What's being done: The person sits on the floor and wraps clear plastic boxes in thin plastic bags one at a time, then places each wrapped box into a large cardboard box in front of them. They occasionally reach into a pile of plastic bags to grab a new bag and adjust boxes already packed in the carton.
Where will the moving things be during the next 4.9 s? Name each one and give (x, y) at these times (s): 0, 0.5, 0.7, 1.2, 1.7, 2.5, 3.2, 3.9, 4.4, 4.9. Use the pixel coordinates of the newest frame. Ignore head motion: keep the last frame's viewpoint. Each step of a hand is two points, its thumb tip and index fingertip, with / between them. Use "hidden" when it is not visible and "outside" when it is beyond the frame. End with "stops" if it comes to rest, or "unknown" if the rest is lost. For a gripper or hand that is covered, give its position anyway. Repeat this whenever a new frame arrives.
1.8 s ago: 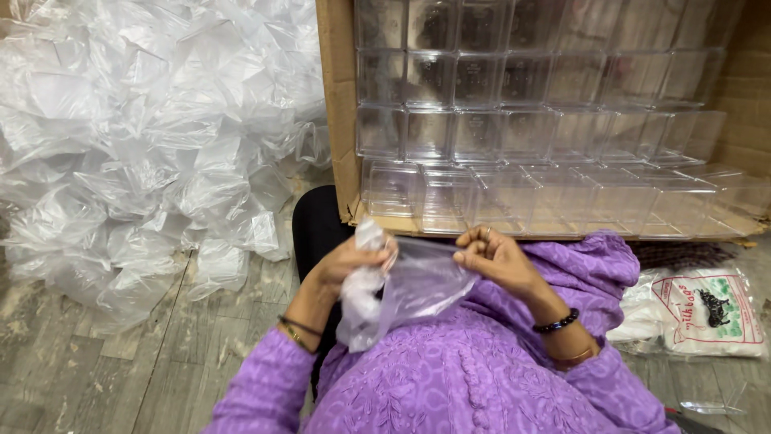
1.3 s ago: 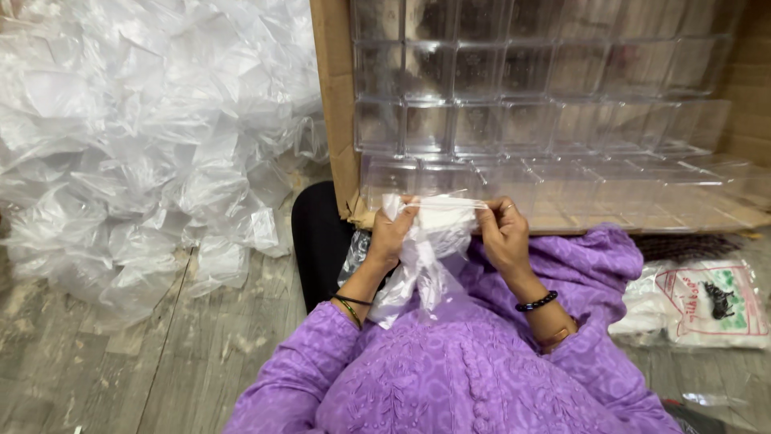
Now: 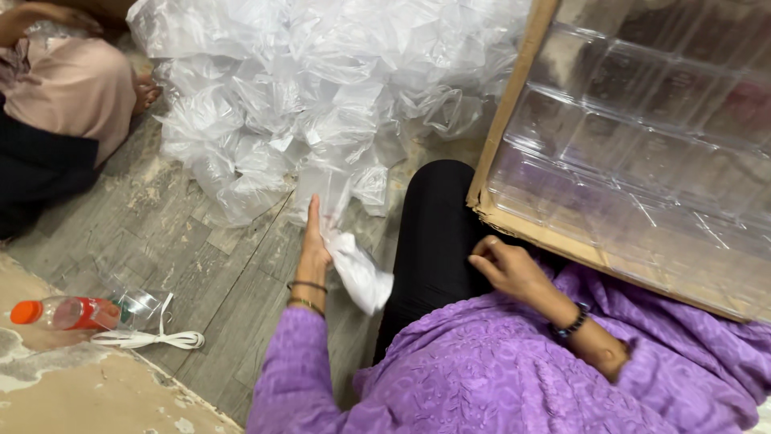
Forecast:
bunch of thin plastic bags: (359, 272) (406, 239) (447, 227) (508, 234) (481, 280) (516, 262) (420, 268) (436, 243) (502, 240) (501, 283)
thin plastic bag: hidden hidden hidden (532, 279) (547, 303) (565, 282) (425, 165) (315, 181) stops
clear plastic box: hidden hidden hidden hidden hidden (579, 279) (427, 162) (314, 173) stops
thin plastic bag: hidden hidden hidden hidden hidden hidden hidden hidden (614, 308) (643, 339)
left hand: (319, 197)/(342, 202) (392, 191)/(404, 189) (467, 200)/(466, 182) (543, 235)/(536, 229) (521, 240)/(524, 250) (551, 241)/(553, 246) (402, 196)/(408, 187) (415, 184)/(430, 169) (539, 230)/(531, 225) (541, 236)/(544, 255)
right hand: (472, 260)/(478, 256) (469, 248)/(466, 224) (488, 221)/(483, 207) (578, 243)/(567, 243) (617, 272)/(610, 277) (621, 277)/(612, 282) (514, 252)/(519, 251) (495, 243)/(494, 213) (576, 244)/(568, 239) (625, 267)/(615, 274)

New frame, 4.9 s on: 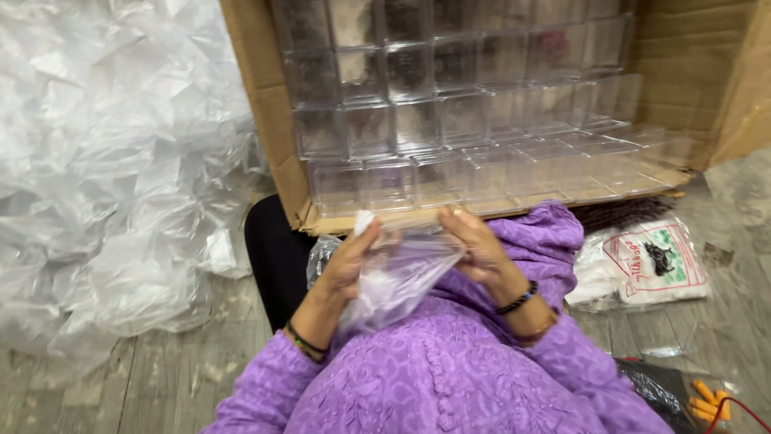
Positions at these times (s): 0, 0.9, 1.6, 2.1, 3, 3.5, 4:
bunch of thin plastic bags: (367, 277) (418, 243) (332, 299) (155, 263) (378, 233) (376, 224) (381, 274)
thin plastic bag: (412, 271) (469, 226) (344, 218) (117, 214) (66, 226) stops
clear plastic box: hidden (482, 212) (347, 210) (115, 210) (66, 222) stops
thin plastic bag: hidden hidden hidden hidden hidden (401, 250) (425, 258)
clear plastic box: hidden hidden hidden (555, 172) (436, 184) stops
left hand: (378, 222)/(388, 235) (441, 205)/(444, 214) (302, 239)/(321, 235) (121, 208)/(127, 238) (359, 171)/(381, 159) (400, 203)/(396, 206) (388, 214)/(396, 221)
right hand: (446, 213)/(445, 221) (507, 211)/(502, 215) (444, 208)/(453, 196) (519, 181)/(550, 155) (426, 195)/(443, 162) (433, 204)/(427, 199) (463, 208)/(460, 215)

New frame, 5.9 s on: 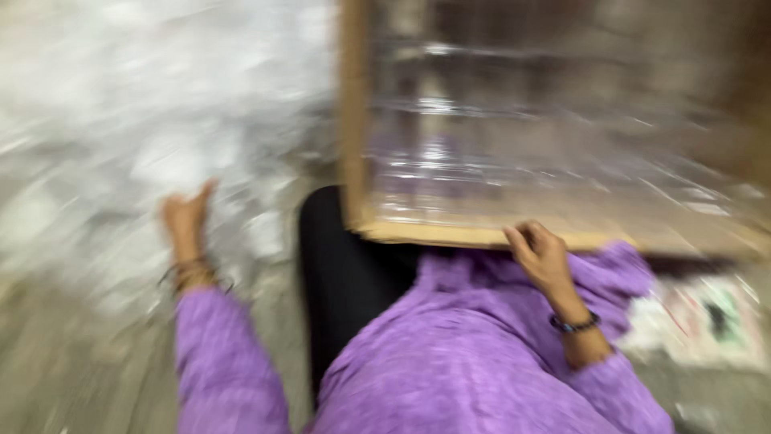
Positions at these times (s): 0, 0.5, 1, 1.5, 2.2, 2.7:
bunch of thin plastic bags: hidden (477, 210) (468, 206) (407, 251) (429, 238) (424, 243)
row of clear plastic boxes: hidden (662, 219) (629, 226) (506, 219) (514, 214) (514, 214)
left hand: (208, 170)/(186, 196) (575, 223)/(570, 212) (563, 237)/(544, 214) (422, 202)/(425, 193) (436, 202)/(443, 197) (462, 226)/(455, 226)
right hand: (511, 231)/(515, 238) (757, 225)/outside (657, 235)/(711, 216) (536, 231)/(579, 204) (460, 242)/(468, 220) (479, 225)/(475, 225)

